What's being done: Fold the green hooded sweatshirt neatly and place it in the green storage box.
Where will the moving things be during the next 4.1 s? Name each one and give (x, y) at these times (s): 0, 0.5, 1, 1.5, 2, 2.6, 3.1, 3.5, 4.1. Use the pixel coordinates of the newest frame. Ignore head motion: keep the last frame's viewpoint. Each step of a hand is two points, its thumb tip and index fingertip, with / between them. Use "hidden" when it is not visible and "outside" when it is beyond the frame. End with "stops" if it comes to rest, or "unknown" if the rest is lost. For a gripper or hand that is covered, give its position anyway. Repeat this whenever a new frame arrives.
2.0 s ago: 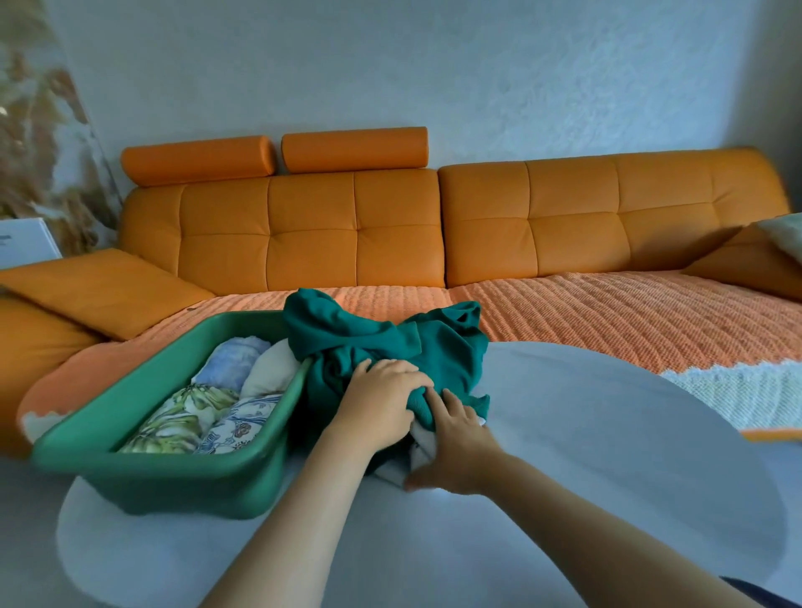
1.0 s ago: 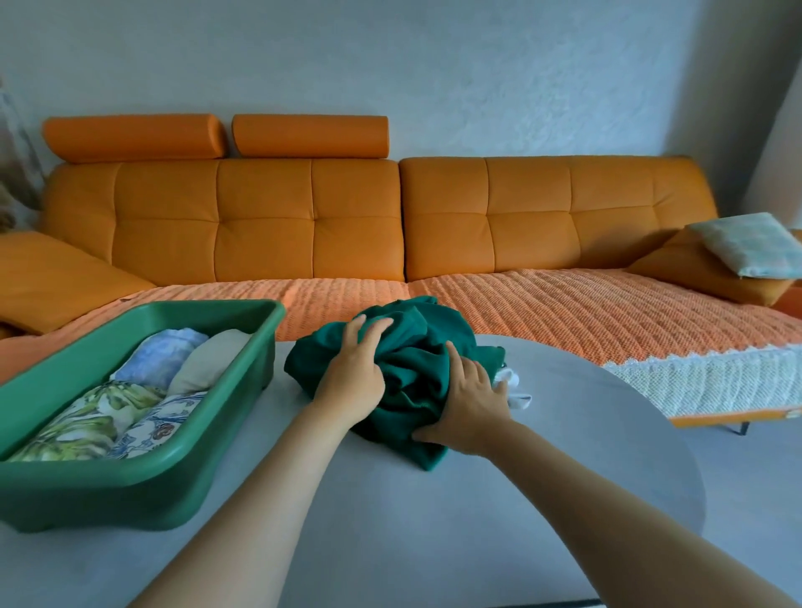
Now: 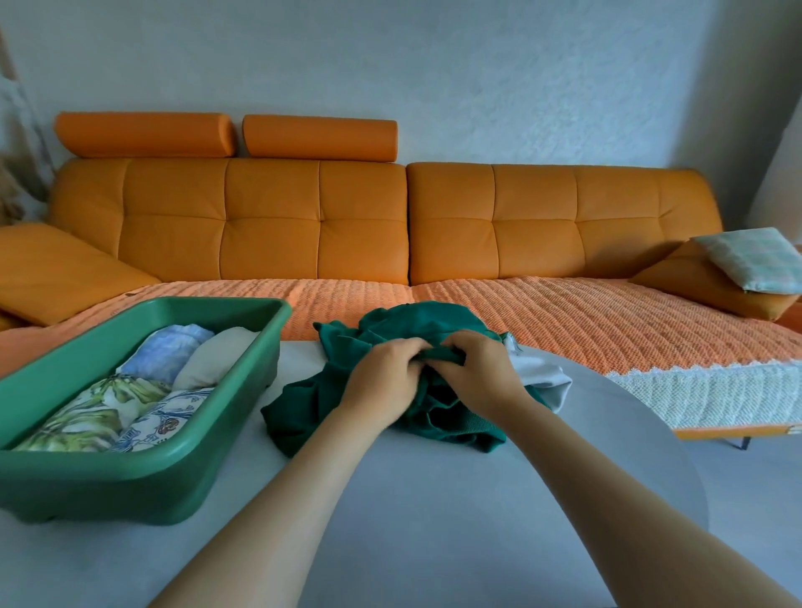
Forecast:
green hooded sweatshirt: (416, 380) (391, 387) (397, 393) (390, 397) (387, 400) (376, 407) (390, 408) (395, 417) (413, 418)
left hand: (422, 361)/(437, 344) (330, 363)/(340, 359) (328, 340)/(368, 324) (404, 380)/(399, 352) (368, 349)/(410, 343) (422, 382)/(421, 335) (386, 348)/(415, 317) (400, 364)/(427, 359) (443, 366)/(455, 357)
right hand: (432, 356)/(447, 364) (469, 381)/(455, 340) (475, 363)/(450, 347) (437, 382)/(432, 382) (468, 381)/(429, 356) (449, 376)/(450, 369) (484, 345)/(475, 339) (466, 394)/(459, 354) (531, 345)/(541, 329)

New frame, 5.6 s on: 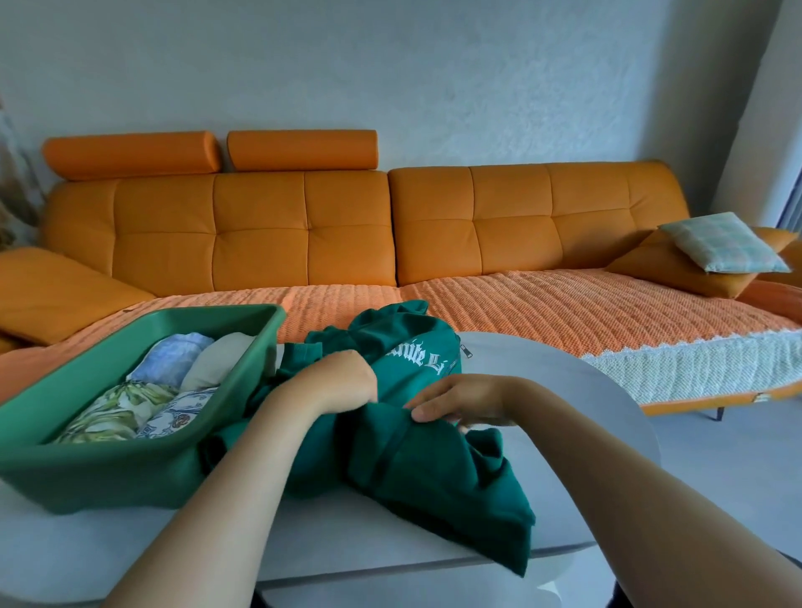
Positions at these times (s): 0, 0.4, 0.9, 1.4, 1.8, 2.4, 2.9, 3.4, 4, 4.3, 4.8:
green hooded sweatshirt: (382, 426) (393, 446) (393, 428) (384, 432) (386, 430) (385, 425) (381, 427) (381, 431) (379, 425) (383, 419) (401, 427)
left hand: (355, 398)/(381, 416) (377, 361)/(376, 367) (358, 322)/(368, 331) (350, 324)/(366, 308) (348, 346)/(377, 349) (384, 306)/(374, 286) (311, 328)/(308, 332) (346, 325)/(364, 321) (324, 321)/(345, 287) (364, 317)/(378, 287) (378, 351)/(401, 349)
right hand: (413, 415)/(405, 418) (452, 363)/(434, 365) (449, 355)/(438, 313) (406, 349)/(384, 343) (416, 345)/(410, 317) (421, 303)/(411, 301) (388, 338)/(388, 320) (389, 332)/(388, 334) (372, 356)/(369, 353) (418, 289)/(416, 293) (492, 352)/(459, 354)

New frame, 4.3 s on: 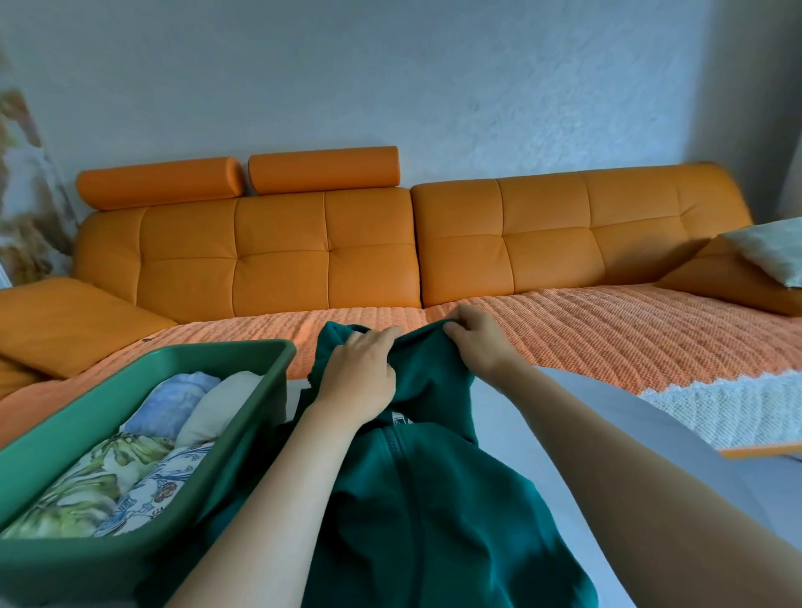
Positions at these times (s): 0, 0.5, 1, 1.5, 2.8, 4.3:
green hooded sweatshirt: (407, 489) (430, 500) (431, 513) (434, 503) (468, 529) (463, 546)
left hand: (383, 360)/(400, 322) (400, 402)/(428, 397) (446, 345)/(472, 342) (422, 352)/(453, 288) (481, 385)/(486, 347) (371, 427)/(366, 442)
right hand: (447, 324)/(444, 330) (542, 404)/(500, 405) (478, 353)/(482, 368) (468, 313)/(480, 331) (632, 388)/(638, 389) (443, 429)/(423, 435)

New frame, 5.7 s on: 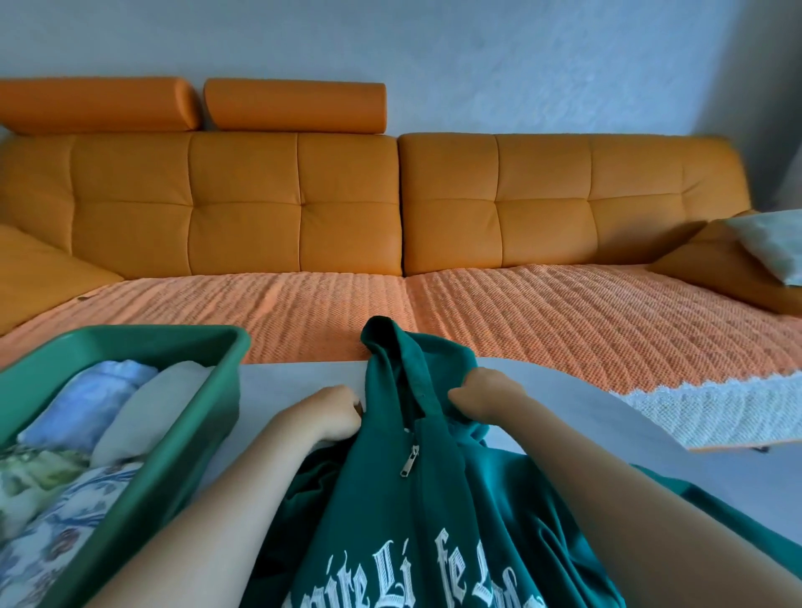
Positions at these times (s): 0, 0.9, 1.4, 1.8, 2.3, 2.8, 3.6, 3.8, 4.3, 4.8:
green hooded sweatshirt: (424, 527) (426, 535) (431, 514) (438, 465) (435, 471) (439, 483) (448, 515) (444, 522) (459, 480) (454, 483)
left hand: (355, 420)/(356, 428) (294, 370)/(298, 362) (323, 343)/(316, 335) (344, 321)/(332, 321) (286, 375)/(291, 382) (289, 357)/(291, 330) (361, 456)/(337, 411) (429, 475)/(406, 427) (439, 409)/(414, 377) (386, 433)/(393, 397)
right hand: (459, 396)/(469, 404) (514, 361)/(509, 352) (498, 366)/(494, 362) (492, 324)/(489, 321) (357, 366)/(353, 347) (358, 400)/(370, 378) (414, 438)/(433, 415) (433, 457)/(449, 428) (448, 394)/(448, 373) (452, 435)/(429, 396)

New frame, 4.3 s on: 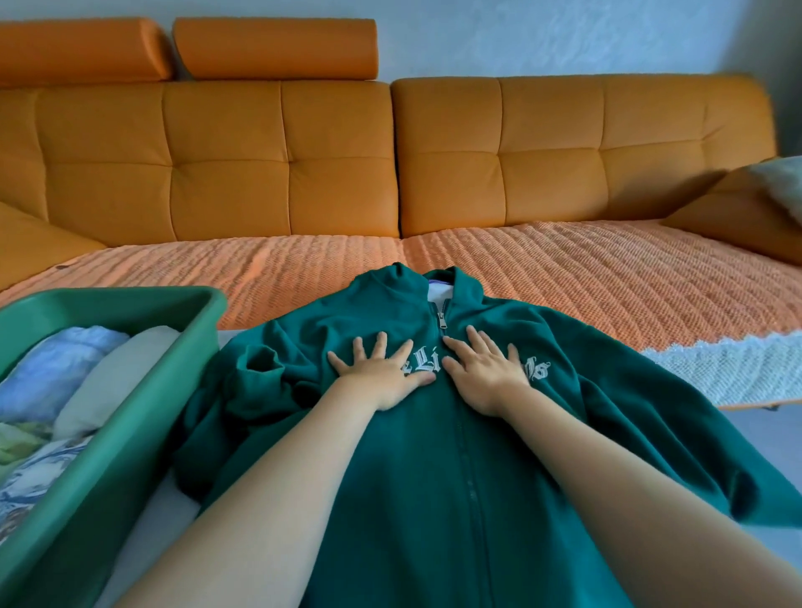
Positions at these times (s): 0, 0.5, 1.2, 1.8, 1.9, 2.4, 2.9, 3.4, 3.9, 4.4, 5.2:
green hooded sweatshirt: (457, 445) (451, 449) (461, 586) (459, 508) (464, 479) (456, 463) (446, 446) (443, 553) (447, 499) (444, 514) outside
left hand: (435, 373)/(409, 339) (377, 398)/(385, 360) outside/(328, 589) (368, 564)/(357, 477) (368, 586)/(371, 444) (387, 573)/(402, 553) (259, 496)/(315, 474) outside (267, 459)/(320, 414) (354, 538)/(359, 419) outside
right hand: (446, 356)/(446, 335) (449, 399)/(424, 358) outside (494, 427)/(482, 443) (494, 398)/(467, 397) (459, 442)/(420, 371) (466, 483)/(439, 485) outside (522, 439)/(529, 350) (453, 490)/(439, 482) outside

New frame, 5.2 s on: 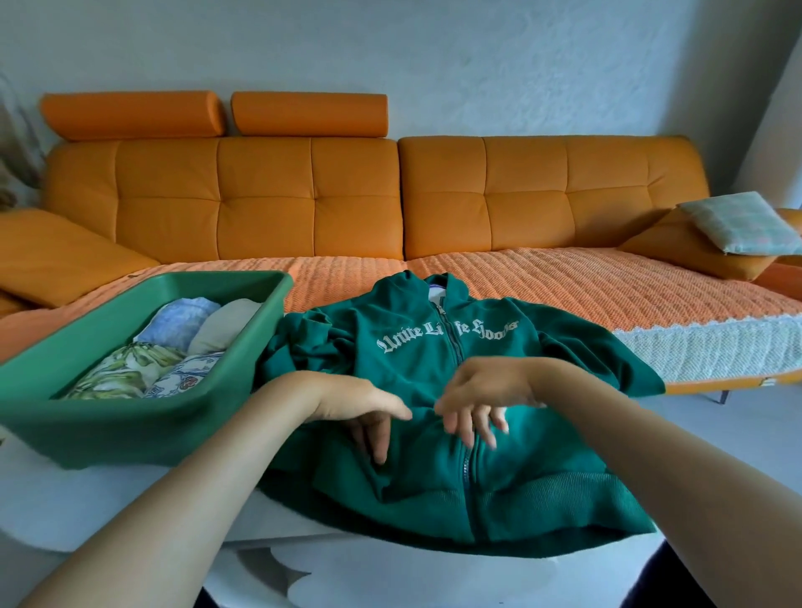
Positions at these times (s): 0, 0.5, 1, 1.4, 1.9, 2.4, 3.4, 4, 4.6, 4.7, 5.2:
green hooded sweatshirt: (457, 407) (456, 408) (443, 407) (432, 397) (438, 392) (434, 403) (457, 420) (452, 412) (472, 437) stops
left hand: (409, 424)/(384, 457) (368, 373)/(354, 376) (345, 308)/(350, 332) (332, 375)/(342, 358) (325, 400)/(350, 370) (302, 448)/(293, 435) (451, 501)/(453, 512) (423, 423)/(393, 402) (344, 428)/(327, 436) (326, 405)/(314, 421) (297, 406)/(310, 395)
right hand: (437, 411)/(453, 432) (429, 392)/(436, 394) (413, 358)/(420, 362) (408, 356)/(409, 327) (406, 460)/(366, 370) (416, 457)/(381, 431) (574, 508)/(542, 509) (516, 436)/(514, 411) (387, 429)/(382, 387) (371, 428)/(375, 386) (364, 438)/(377, 407)

